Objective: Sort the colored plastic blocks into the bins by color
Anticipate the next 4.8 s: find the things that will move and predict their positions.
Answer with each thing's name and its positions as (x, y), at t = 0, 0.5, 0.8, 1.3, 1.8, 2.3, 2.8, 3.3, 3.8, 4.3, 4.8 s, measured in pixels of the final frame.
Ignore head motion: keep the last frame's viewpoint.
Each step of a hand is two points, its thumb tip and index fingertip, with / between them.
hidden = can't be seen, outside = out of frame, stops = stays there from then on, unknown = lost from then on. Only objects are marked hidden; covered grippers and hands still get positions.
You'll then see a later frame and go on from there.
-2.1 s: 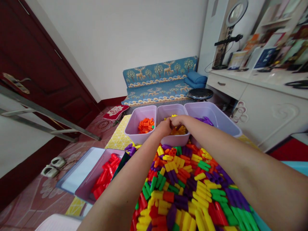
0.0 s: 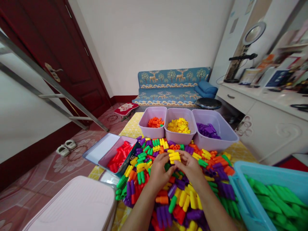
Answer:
yellow triple-tube block: (175, 157) (187, 126) hidden hidden hidden hidden hidden hidden hidden hidden hidden
yellow tube block: hidden hidden hidden (169, 160) (171, 158) (169, 157) (164, 155) hidden hidden hidden hidden
purple tube block: hidden hidden hidden hidden (177, 167) (175, 163) (180, 160) (211, 137) (220, 135) hidden hidden
left hand: (175, 166)/(176, 157) (173, 166)/(175, 160) (173, 167)/(175, 158) (173, 165)/(172, 155) (171, 161)/(173, 156) (168, 159)/(168, 157) (162, 156)/(163, 154) (167, 162)/(169, 157) stops
right hand: (174, 160)/(175, 152) (186, 132)/(192, 122) (182, 154)/(181, 147) (174, 162)/(171, 154) (175, 160)/(175, 162) (171, 164)/(170, 161) (176, 160)/(175, 159) (208, 146)/(214, 135) (211, 142)/(217, 138) (183, 158)/(175, 147) (182, 154)/(180, 149)

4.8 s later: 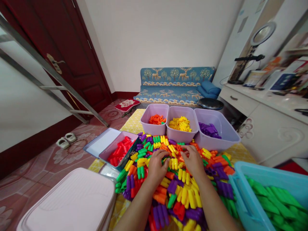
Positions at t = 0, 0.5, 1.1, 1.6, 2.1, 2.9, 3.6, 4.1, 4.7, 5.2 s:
orange tube block: hidden (172, 154) (158, 134) hidden hidden hidden hidden hidden hidden hidden
small orange block: hidden hidden hidden hidden (165, 149) (172, 152) (171, 156) hidden hidden hidden
left hand: (168, 159)/(170, 155) (170, 159)/(170, 152) (158, 136)/(156, 137) (159, 125)/(157, 122) (162, 152)/(163, 143) (170, 150)/(168, 157) (169, 151)/(172, 152) (166, 152)/(166, 154) (171, 172)/(170, 155) outside/(165, 201)
right hand: (182, 152)/(180, 147) (178, 157)/(176, 154) (173, 160)/(171, 155) (174, 160)/(172, 156) (178, 157)/(176, 151) (176, 159)/(175, 149) (175, 158)/(174, 153) (177, 164)/(176, 155) (177, 165)/(176, 152) outside/(196, 209)

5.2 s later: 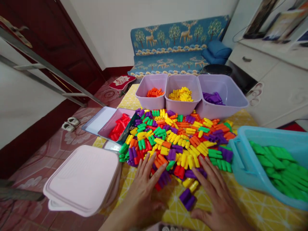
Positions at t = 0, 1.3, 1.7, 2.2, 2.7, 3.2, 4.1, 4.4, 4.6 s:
pile of mixed colored blocks: (176, 145) (176, 142) (176, 143) (176, 143) (176, 143) (178, 143) (179, 140) (180, 139) (179, 142)
left hand: (162, 205)/(165, 165) (161, 144)/(156, 129) (141, 159)/(130, 146) (146, 160)/(141, 146) (144, 157)/(133, 143) (156, 159)/(144, 142) (183, 132)/(185, 120) (156, 153)/(155, 138) (159, 191)/(155, 166)
right hand: (190, 203)/(194, 169) (191, 148)/(196, 130) (205, 189)/(209, 168) (201, 184)/(205, 164) (201, 184)/(204, 164) (197, 182)/(205, 162) (186, 139)/(189, 124) (176, 176)/(172, 156) (172, 189)/(159, 171)

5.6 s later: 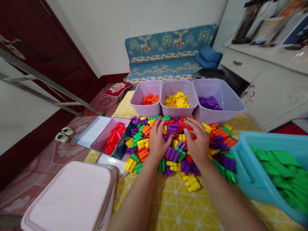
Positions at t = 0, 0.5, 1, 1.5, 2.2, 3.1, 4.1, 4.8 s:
purple triple-tube block: (173, 128) (175, 128) (175, 132) (196, 113) hidden hidden hidden hidden
green triple-tube block: (181, 155) (181, 155) (181, 155) (181, 155) (181, 155) (172, 138) (261, 124) hidden
green tube block: hidden hidden (194, 127) (194, 127) (194, 127) (194, 127) (194, 127) (184, 130)
left hand: (171, 134)/(167, 120) (170, 134)/(170, 129) (170, 134)/(170, 130) (170, 135)/(170, 130) (164, 137)/(169, 128) (173, 139)/(173, 135) (167, 134)/(171, 132) (169, 135)/(170, 128)
right hand: (187, 130)/(184, 122) (177, 133)/(176, 122) (175, 135)/(173, 128) (196, 123)/(201, 111) (176, 141)/(168, 134) (179, 131)/(179, 131) (245, 125)/(241, 116) (186, 132)/(182, 123)

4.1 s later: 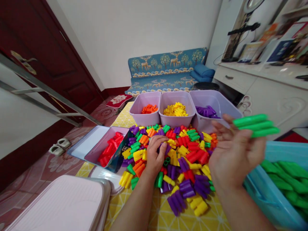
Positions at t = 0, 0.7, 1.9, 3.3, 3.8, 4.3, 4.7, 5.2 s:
green tube block: (193, 135) (183, 139) hidden hidden hidden hidden hidden hidden
yellow triple-tube block: hidden hidden hidden (178, 153) (176, 117) hidden hidden hidden
yellow triple-tube block: hidden hidden hidden hidden (164, 144) (167, 149) (183, 132) hidden
left hand: (165, 143)/(170, 141) (168, 144)/(169, 136) (166, 143)/(168, 138) (160, 141)/(162, 138) (157, 140)/(160, 140) (161, 142)/(165, 143) (182, 159)/(180, 150) (190, 175)/(188, 154)
right hand: (243, 130)/(238, 121) (185, 141)/(181, 132) outside/(293, 122) (180, 146)/(175, 144) (189, 132)/(191, 120) (170, 149)/(167, 139) (185, 133)/(186, 130) (187, 142)/(184, 137)

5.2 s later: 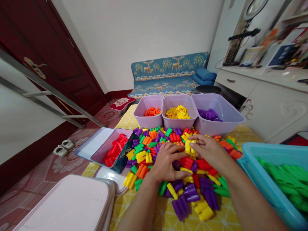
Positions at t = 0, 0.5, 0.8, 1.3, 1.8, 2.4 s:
yellow triple-tube block: (191, 148) (187, 125) hidden hidden hidden hidden
red triple-tube block: hidden (171, 141) (171, 141) (168, 139) (169, 140) (135, 131)
left hand: (193, 176)/(191, 156) (169, 146)/(169, 140) (166, 144)/(165, 137) (166, 144)/(161, 136) (164, 143)/(161, 137) (138, 135)/(136, 136)
right hand: (190, 144)/(187, 140) (192, 136)/(194, 127) (188, 139)/(189, 130) (174, 149)/(174, 143) (172, 150)/(173, 140) (174, 150)/(171, 146)

